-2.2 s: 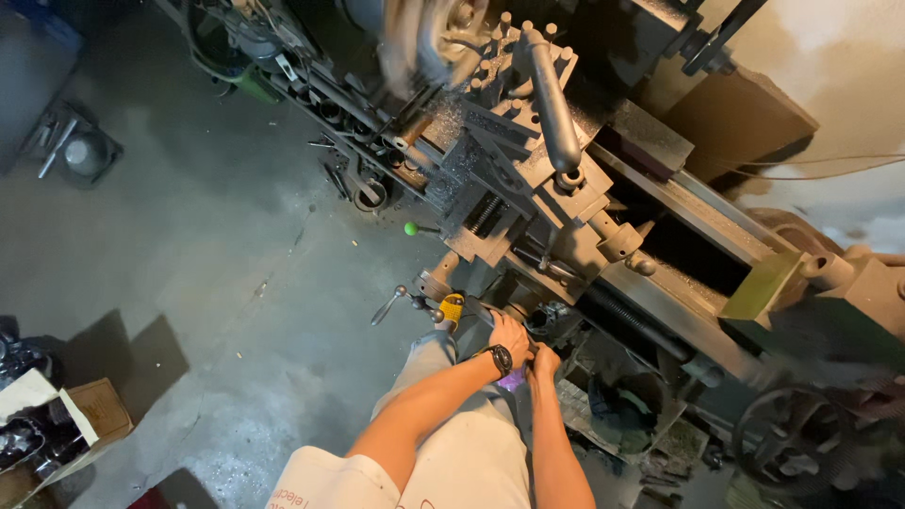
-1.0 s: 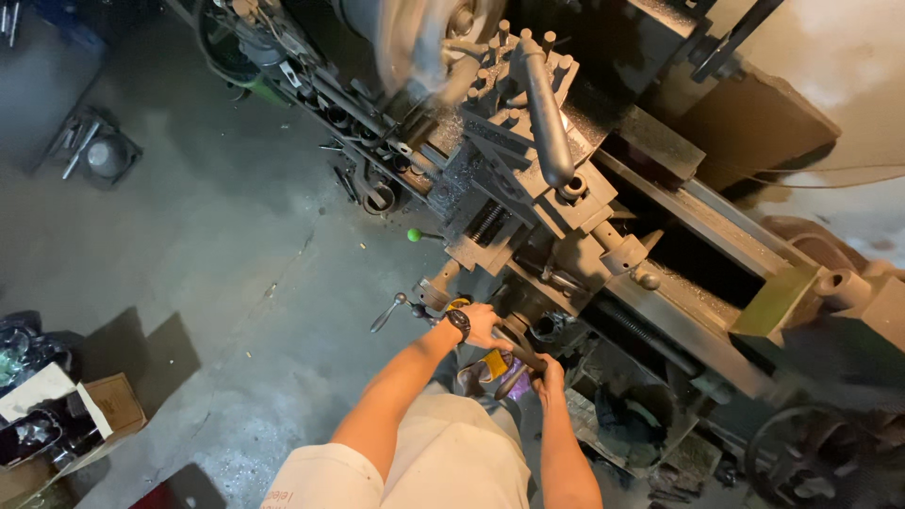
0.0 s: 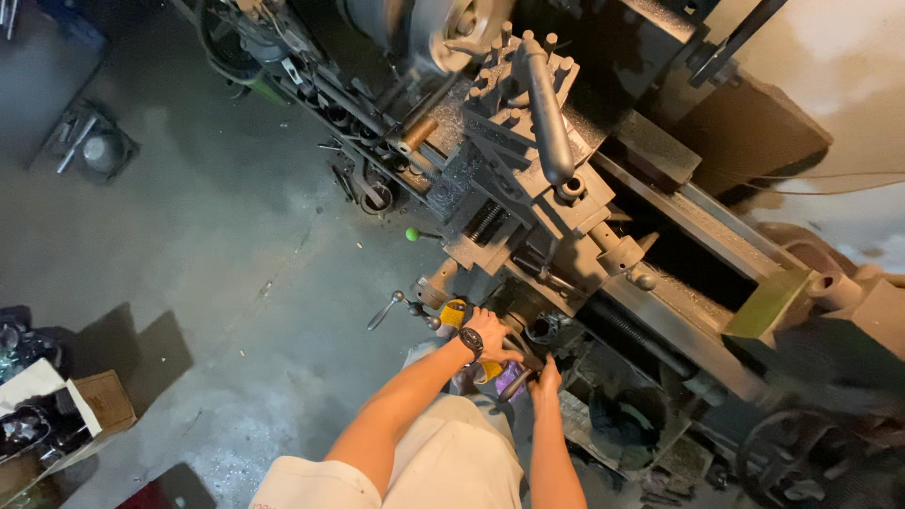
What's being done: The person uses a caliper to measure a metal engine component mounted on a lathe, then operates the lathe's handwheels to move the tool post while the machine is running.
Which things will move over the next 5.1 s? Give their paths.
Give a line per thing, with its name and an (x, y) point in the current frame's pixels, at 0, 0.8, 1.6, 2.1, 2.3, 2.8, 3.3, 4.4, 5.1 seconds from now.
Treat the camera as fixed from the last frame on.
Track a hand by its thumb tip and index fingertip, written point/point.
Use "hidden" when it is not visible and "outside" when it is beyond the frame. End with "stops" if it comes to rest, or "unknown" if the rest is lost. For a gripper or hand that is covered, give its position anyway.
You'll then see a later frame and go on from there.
left hand: (523, 361)/(504, 335) (533, 369)/(504, 332) (509, 351)/(488, 326) (515, 360)/(497, 328) (517, 361)/(498, 331) (518, 362)/(503, 335) (525, 368)/(506, 336) (524, 370)/(518, 347) (512, 356)/(499, 327)
right hand: (549, 347)/(544, 358) (533, 344)/(539, 358) (532, 344)/(534, 353) (529, 343)/(528, 351) (529, 340)/(533, 351) (526, 338)/(532, 355) (531, 354)/(535, 359) stops

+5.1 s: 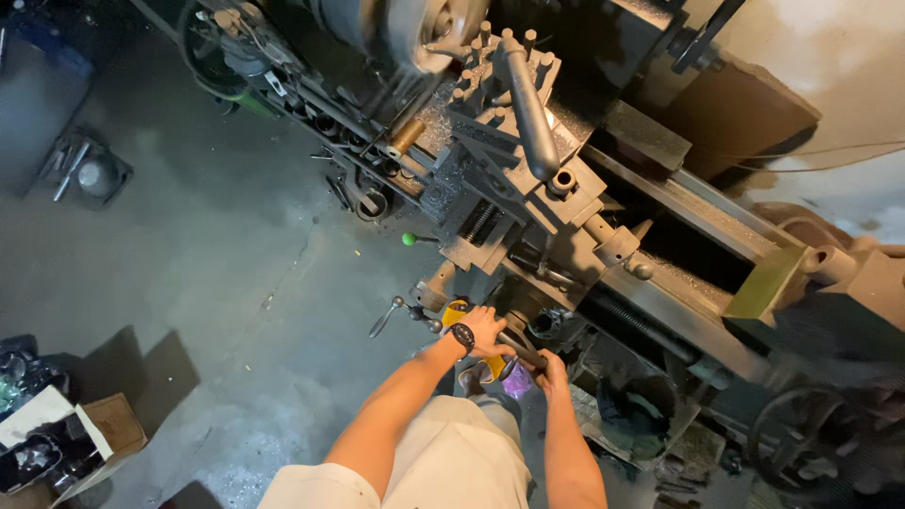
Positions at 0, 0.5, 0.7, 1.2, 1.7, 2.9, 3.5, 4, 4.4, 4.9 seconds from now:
left hand: (516, 354)/(501, 327) (523, 361)/(505, 334) (525, 361)/(507, 334) (535, 368)/(514, 329) (526, 364)/(519, 331) (526, 361)/(506, 336) (532, 365)/(512, 341) (537, 366)/(519, 341) (537, 357)/(521, 348) (510, 352)/(503, 322)
right hand: (533, 349)/(538, 354) (547, 337)/(550, 352) (534, 334)/(539, 346) (535, 342)/(535, 346) (539, 342)/(540, 348) (548, 346)/(541, 355) (535, 349)/(538, 349) (539, 355)/(542, 357) (537, 353)/(541, 358) (533, 351)/(536, 356)

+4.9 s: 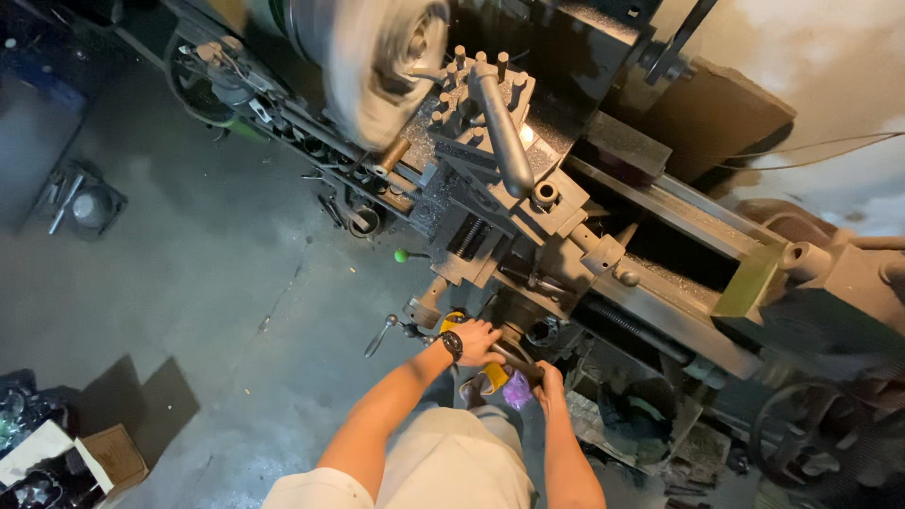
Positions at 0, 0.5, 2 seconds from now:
left hand: (506, 364)/(498, 333) (515, 368)/(497, 342) (533, 360)/(514, 341)

